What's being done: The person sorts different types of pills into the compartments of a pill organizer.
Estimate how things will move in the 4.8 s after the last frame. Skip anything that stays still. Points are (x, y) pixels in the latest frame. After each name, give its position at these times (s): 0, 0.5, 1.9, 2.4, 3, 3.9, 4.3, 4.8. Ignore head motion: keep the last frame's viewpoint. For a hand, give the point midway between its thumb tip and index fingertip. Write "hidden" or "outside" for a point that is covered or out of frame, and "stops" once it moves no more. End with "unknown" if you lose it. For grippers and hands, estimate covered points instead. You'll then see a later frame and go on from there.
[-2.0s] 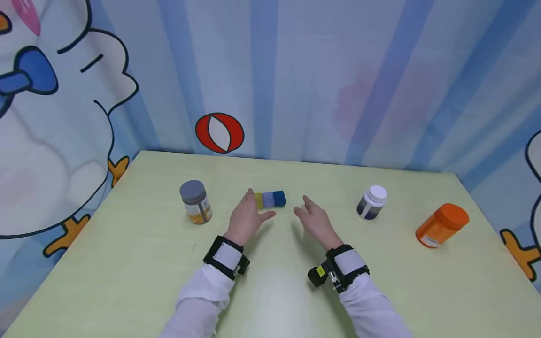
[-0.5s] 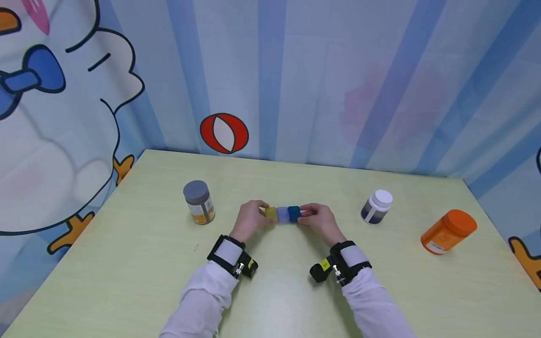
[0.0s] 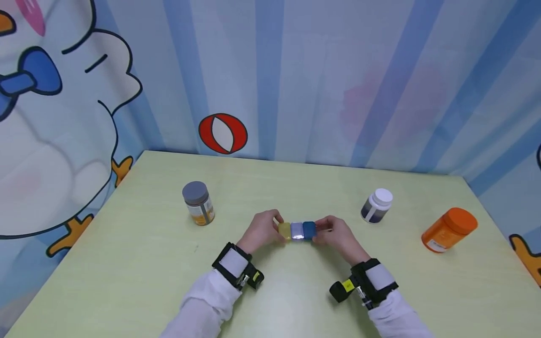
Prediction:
three-color pill organizer: (298, 231) (304, 241) stops
left hand: (283, 228) (290, 237) (301, 236) stops
right hand: (311, 226) (316, 238) (309, 241) (312, 225) (313, 217) (360, 175) (370, 193) (368, 200)

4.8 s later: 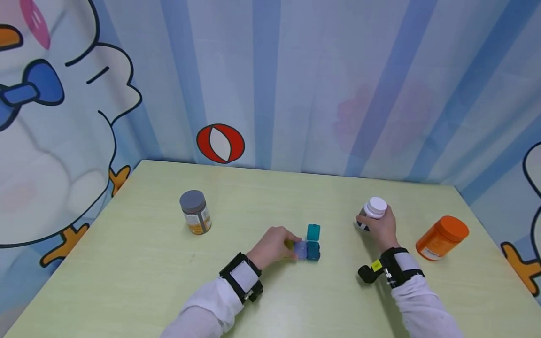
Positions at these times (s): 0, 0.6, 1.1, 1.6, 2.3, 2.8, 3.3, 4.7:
white pill bottle with dark label: (370, 215) (354, 224) (313, 284) (308, 297) stops
white bottle cap: (377, 205) (365, 214) (319, 274) (311, 288) stops
left hand: (297, 244) (298, 245) (297, 244) (297, 244) (304, 281) (309, 293) stops
right hand: (363, 207) (342, 217) (302, 275) (296, 289) (301, 272) (298, 277) (304, 277) (303, 280)

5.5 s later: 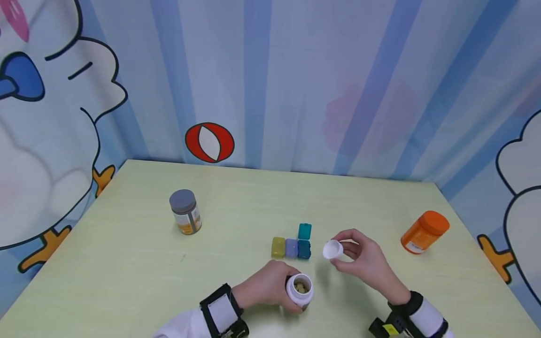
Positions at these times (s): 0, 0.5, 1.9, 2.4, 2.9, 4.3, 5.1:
three-color pill organizer: (292, 248) (292, 248) (292, 248) (293, 242) (300, 248) (305, 233) (305, 233)
white pill bottle with dark label: (299, 291) (300, 291) (299, 291) (294, 263) (286, 238) (299, 242) (298, 241)
white bottle cap: (332, 250) (352, 256) stops
left hand: (301, 291) (301, 291) (301, 291) (298, 259) (285, 234) (296, 231) (296, 230)
right hand: (328, 245) (345, 250) (302, 248) stops

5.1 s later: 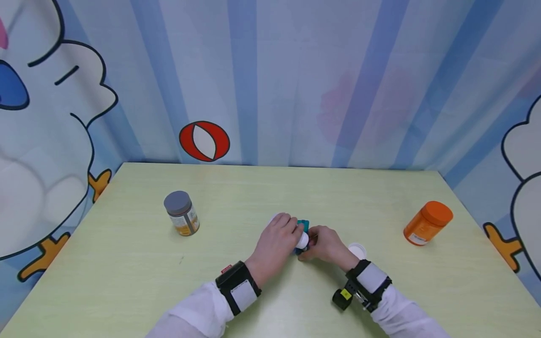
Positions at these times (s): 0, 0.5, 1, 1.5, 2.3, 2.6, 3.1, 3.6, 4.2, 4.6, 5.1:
three-color pill organizer: (303, 230) (305, 226) (306, 225) (305, 226) (296, 246) (304, 236) (290, 244) stops
white pill bottle with dark label: (297, 238) (297, 236) (297, 236) (297, 236) (287, 230) (290, 237) (296, 281) (296, 288) stops
white bottle cap: (357, 251) (357, 251) (357, 251) (357, 251) (357, 251) (357, 251) (357, 251) (357, 251) (357, 251) (356, 241) (328, 244)
left hand: (294, 228) (297, 230) (299, 231) (297, 230) (286, 228) (294, 236) (299, 277) (300, 283) stops
right hand: (300, 244) (299, 243) (300, 243) (300, 244) (299, 244) (300, 244) (300, 244) (307, 231) (348, 247) (347, 238) (314, 238)

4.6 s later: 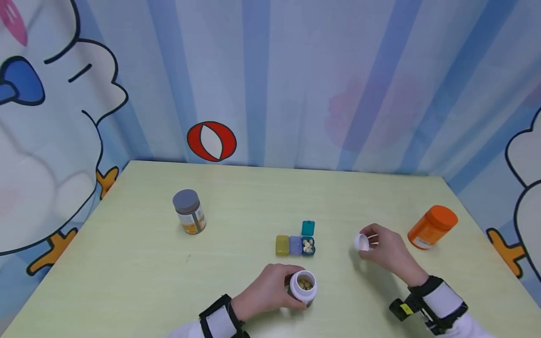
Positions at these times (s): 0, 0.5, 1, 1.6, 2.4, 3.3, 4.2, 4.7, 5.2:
white pill bottle with dark label: (302, 288) (302, 288) (302, 290) (301, 290) (302, 289) (302, 289) (303, 288) (303, 288) (307, 277)
white bottle cap: (362, 242) (335, 245) (307, 279) (305, 280) (306, 280) (304, 281) (305, 279) (305, 280) (311, 268)
left hand: (306, 284) (306, 284) (304, 284) (304, 284) (304, 283) (306, 284) (297, 277) (289, 236) (288, 240)
right hand: (352, 239) (321, 239) (297, 271) (294, 270) (289, 270) (295, 271) (293, 272) (291, 277) (298, 265)

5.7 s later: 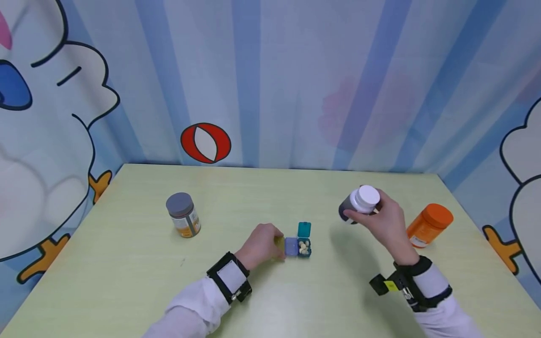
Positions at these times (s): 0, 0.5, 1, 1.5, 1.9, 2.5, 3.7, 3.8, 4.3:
white pill bottle with dark label: (357, 206) (375, 212) (378, 214) stops
white bottle cap: (368, 195) (384, 201) stops
right hand: (348, 200) (367, 204) (370, 202) (333, 189) (305, 203) (300, 226) (296, 243) (293, 244) (288, 244)

